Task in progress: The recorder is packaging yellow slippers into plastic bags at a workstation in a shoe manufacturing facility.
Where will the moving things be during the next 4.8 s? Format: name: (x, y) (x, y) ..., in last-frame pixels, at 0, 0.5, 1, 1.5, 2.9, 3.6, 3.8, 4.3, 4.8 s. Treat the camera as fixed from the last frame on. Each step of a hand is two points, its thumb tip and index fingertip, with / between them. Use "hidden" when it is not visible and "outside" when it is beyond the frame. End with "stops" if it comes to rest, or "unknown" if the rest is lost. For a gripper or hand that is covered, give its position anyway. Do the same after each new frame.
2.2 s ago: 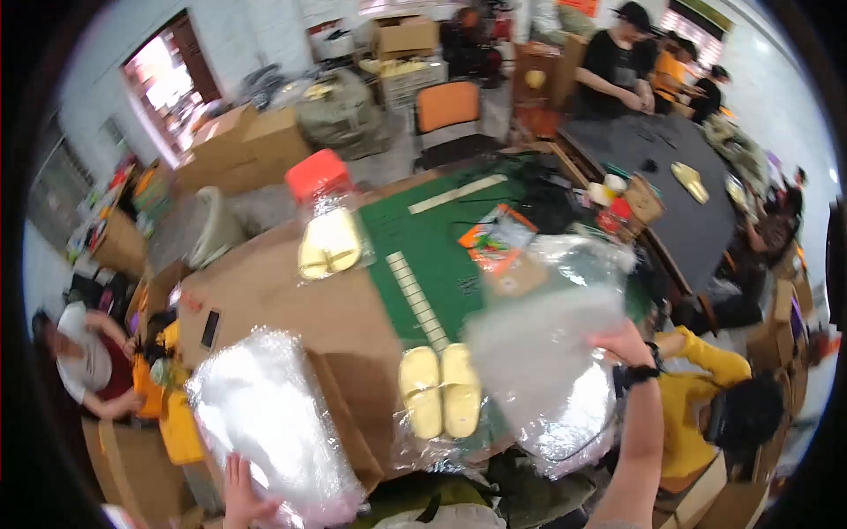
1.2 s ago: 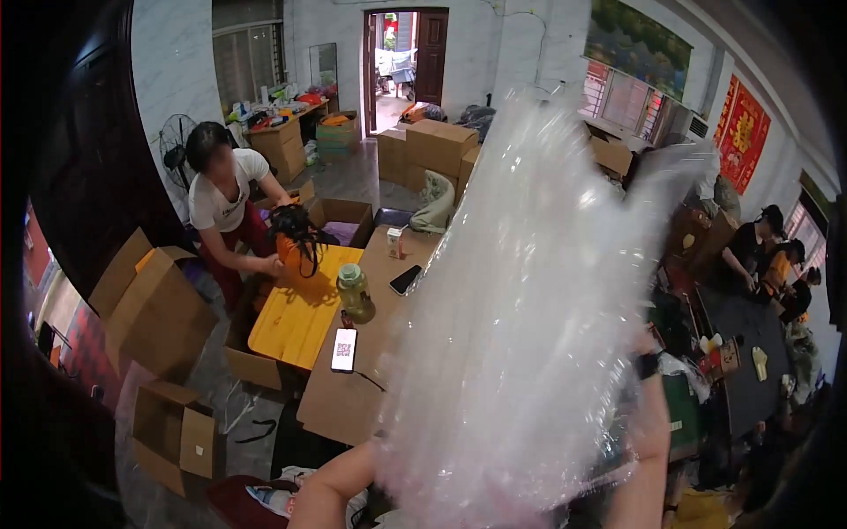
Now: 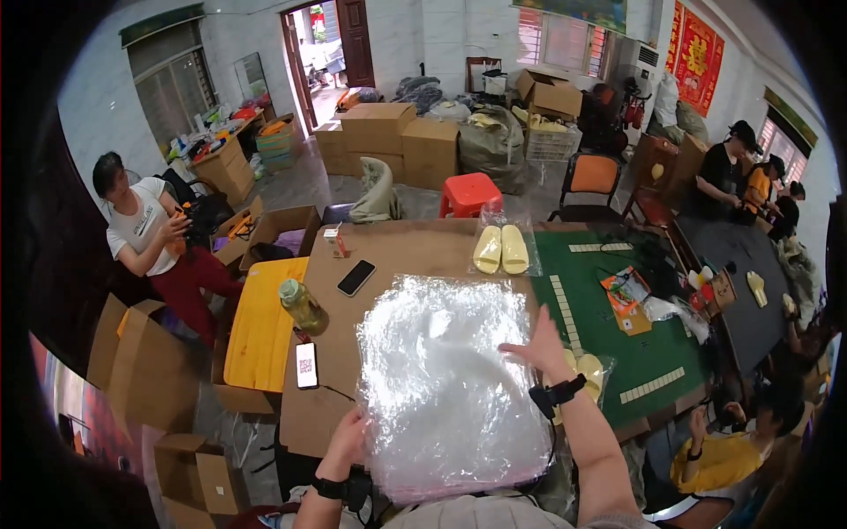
bunch of clear plastic bags: (450, 390) (453, 394) (454, 395) (455, 392) (448, 380) (453, 376) (448, 373) stops
left hand: (370, 415)/(374, 407) (370, 421)/(377, 405) (352, 404)/(374, 405) (353, 406)/(376, 407) (356, 418)/(338, 404) (410, 421)/(385, 389) (406, 422)/(373, 383) (448, 432)/(436, 393) (451, 432)/(436, 397)
right hand: (503, 341)/(532, 299) (464, 331)/(454, 311) (452, 335)/(463, 310) (450, 331)/(466, 308) (444, 307)/(443, 264) (523, 390)/(535, 359) (525, 387)/(539, 359) (567, 387)/(579, 386) (573, 381)/(579, 383)

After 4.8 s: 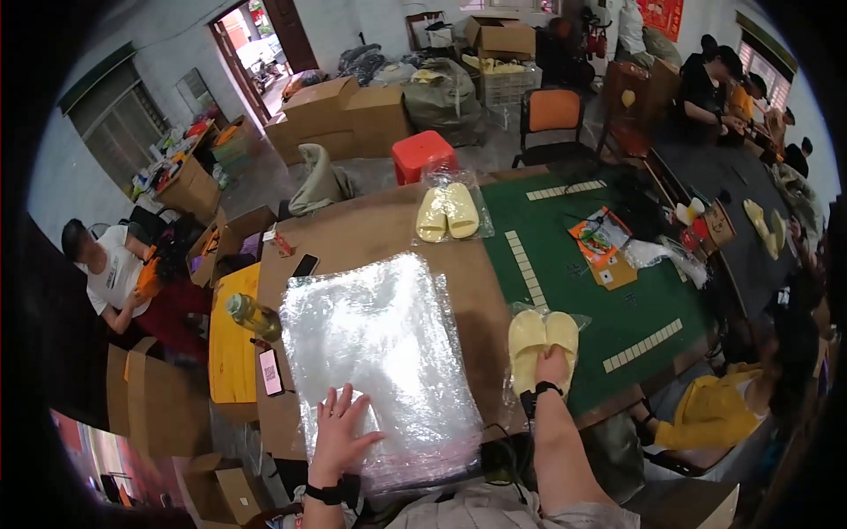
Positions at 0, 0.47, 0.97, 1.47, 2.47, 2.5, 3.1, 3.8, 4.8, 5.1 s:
bagged pair of yellow slippers: (543, 350) (555, 350) (364, 381) (371, 374) (439, 383) (424, 382) (382, 399) (376, 404) (361, 407) (390, 382)
left hand: (386, 436)/(367, 400) (394, 429)/(375, 392) (371, 432)/(358, 400) (366, 436)/(349, 401) (357, 431)/(345, 396) (355, 431)/(343, 396) (354, 427)/(342, 398) (357, 432)/(344, 402) (363, 432)/(354, 404) (366, 432)/(353, 400)
right hand: (544, 352)/(552, 354) (573, 361)/(580, 347) (374, 372)/(401, 363) (383, 365)/(395, 362) (428, 372)/(437, 370) (413, 378)/(421, 374) (378, 391)/(386, 382) (381, 391)/(387, 384) (370, 396)/(382, 392) (396, 370)/(409, 369)

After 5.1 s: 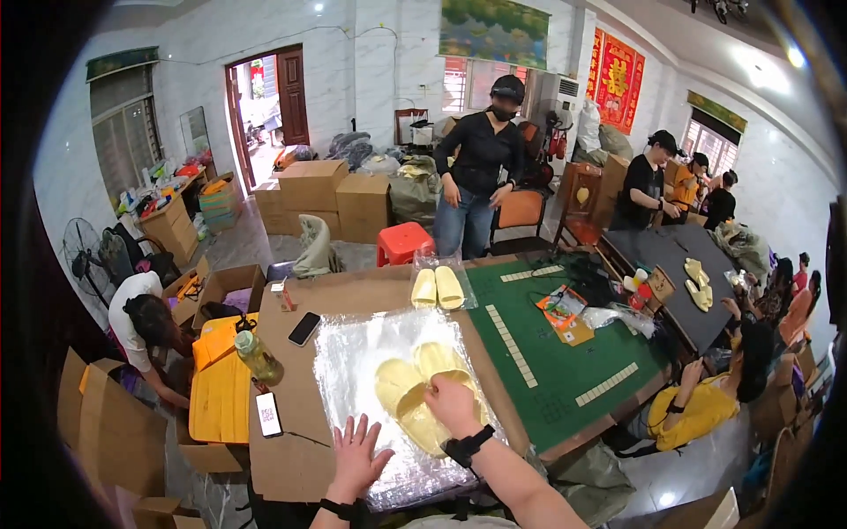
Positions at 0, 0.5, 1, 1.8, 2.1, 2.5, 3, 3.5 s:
bagged pair of yellow slippers: (427, 394) (410, 411) (411, 407) (423, 405) (429, 415) (433, 415) (450, 414) (483, 424)
left hand: (393, 453)/(377, 426) (387, 455)/(375, 429) (364, 439)/(356, 417) (370, 404)/(354, 376) (371, 402)/(341, 373) (370, 389)/(342, 376) (366, 367)/(353, 347) (355, 332)/(352, 322)
right hand: (424, 392)/(433, 392) (419, 420)/(424, 408) (406, 426)/(424, 410) (425, 408)/(432, 409) (432, 418)/(442, 424) (437, 418)/(447, 425) (457, 424)/(467, 429) (490, 433)/(498, 440)

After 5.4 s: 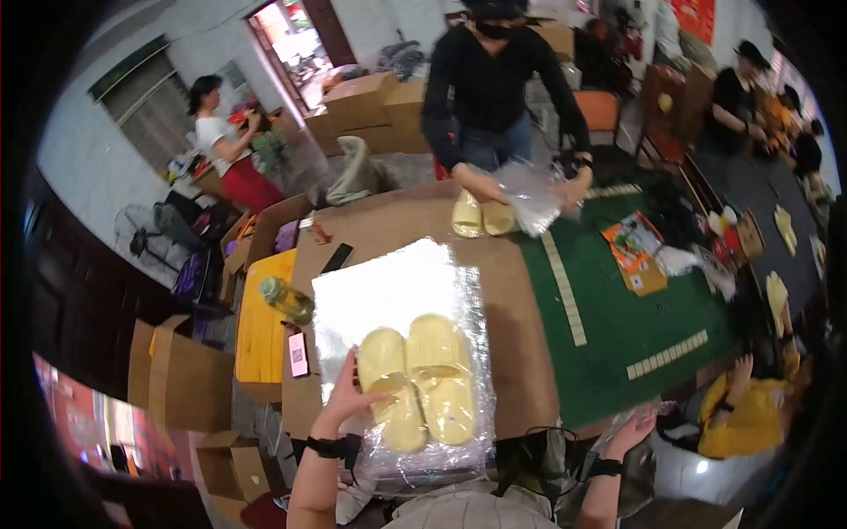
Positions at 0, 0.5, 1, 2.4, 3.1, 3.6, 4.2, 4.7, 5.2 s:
bagged pair of yellow slippers: (417, 384) (387, 397) (292, 418) (405, 357) stops
left hand: (386, 395)/(354, 347) (339, 407)/(319, 375) (240, 436)/(235, 402) (382, 383)/(348, 339) (353, 394)/(333, 367) (360, 395)/(344, 372) (353, 400)/(329, 376) (378, 398)/(359, 365) (370, 398)/(360, 370)
right hand: (636, 416)/(649, 407) (434, 325)/(402, 324) (432, 416)/(432, 419) (391, 379)/(408, 364) (430, 368)/(451, 355) (475, 365)/(503, 342) (479, 367)/(505, 340) (396, 369)/(416, 365) (396, 357)/(408, 358)

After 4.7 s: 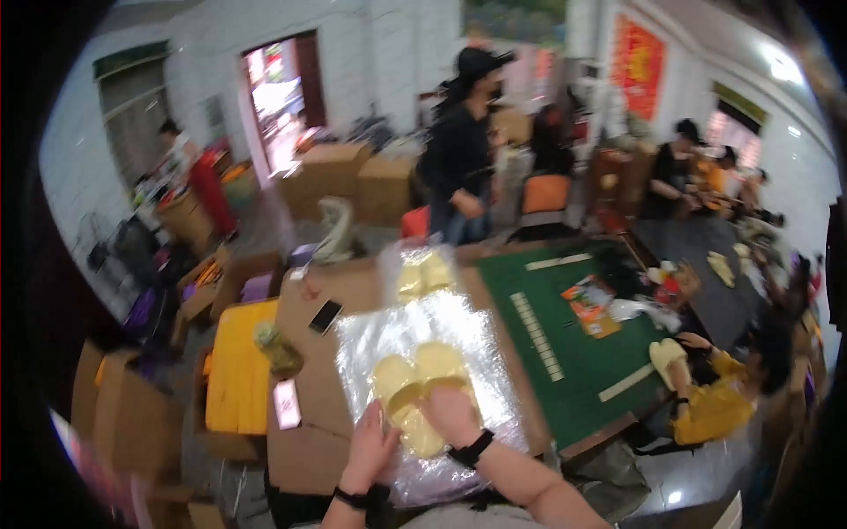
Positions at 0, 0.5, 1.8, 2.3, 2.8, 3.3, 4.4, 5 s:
bagged pair of yellow slippers: (423, 394) (418, 395) (482, 394) (591, 490) hidden hidden hidden hidden
pair of yellow slippers: (668, 361) (668, 361) (668, 361) (668, 361) (668, 361) (645, 326) (434, 413) (466, 376)
left hand: (400, 431)/(378, 403) (392, 433)/(378, 407) (409, 443)/(405, 416) (401, 444)/(401, 416) (390, 448)/(387, 419) (401, 447)/(395, 420) (436, 454)/(424, 431) (439, 452)/(424, 423)
right hand: (417, 402)/(433, 399) (414, 393)/(424, 394) (488, 392)/(493, 396) (601, 489)/(601, 496) (611, 455)/(612, 461) (594, 388)/(601, 388) (445, 399)/(449, 389) (476, 362)/(485, 363)

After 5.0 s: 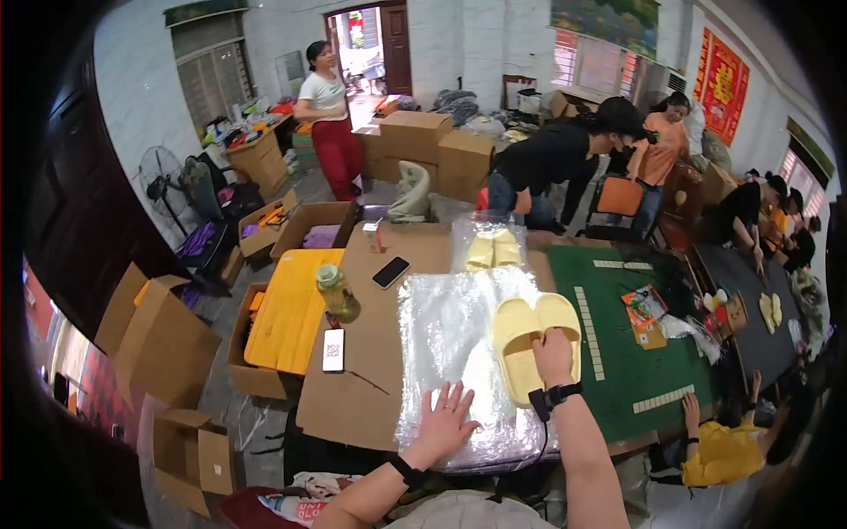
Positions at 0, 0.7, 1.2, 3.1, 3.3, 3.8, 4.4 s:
pair of yellow slippers: (537, 344) (586, 418) (570, 429) (485, 363) (493, 360) stops
single clear plastic bag: hidden (476, 368) (478, 367) (484, 360) (491, 353) stops
left hand: (477, 423)/(470, 392) (456, 441)/(467, 409) (470, 420)/(472, 399) (446, 415)/(426, 379) (448, 416)/(429, 378) (438, 418)/(427, 379) (427, 416)/(419, 377)
right hand: (534, 342)/(542, 345) (592, 422)/(596, 410) (577, 437)/(579, 419) (482, 400)/(491, 372) (521, 452)/(517, 440) (697, 446)/(714, 442) (707, 434)/(720, 430)

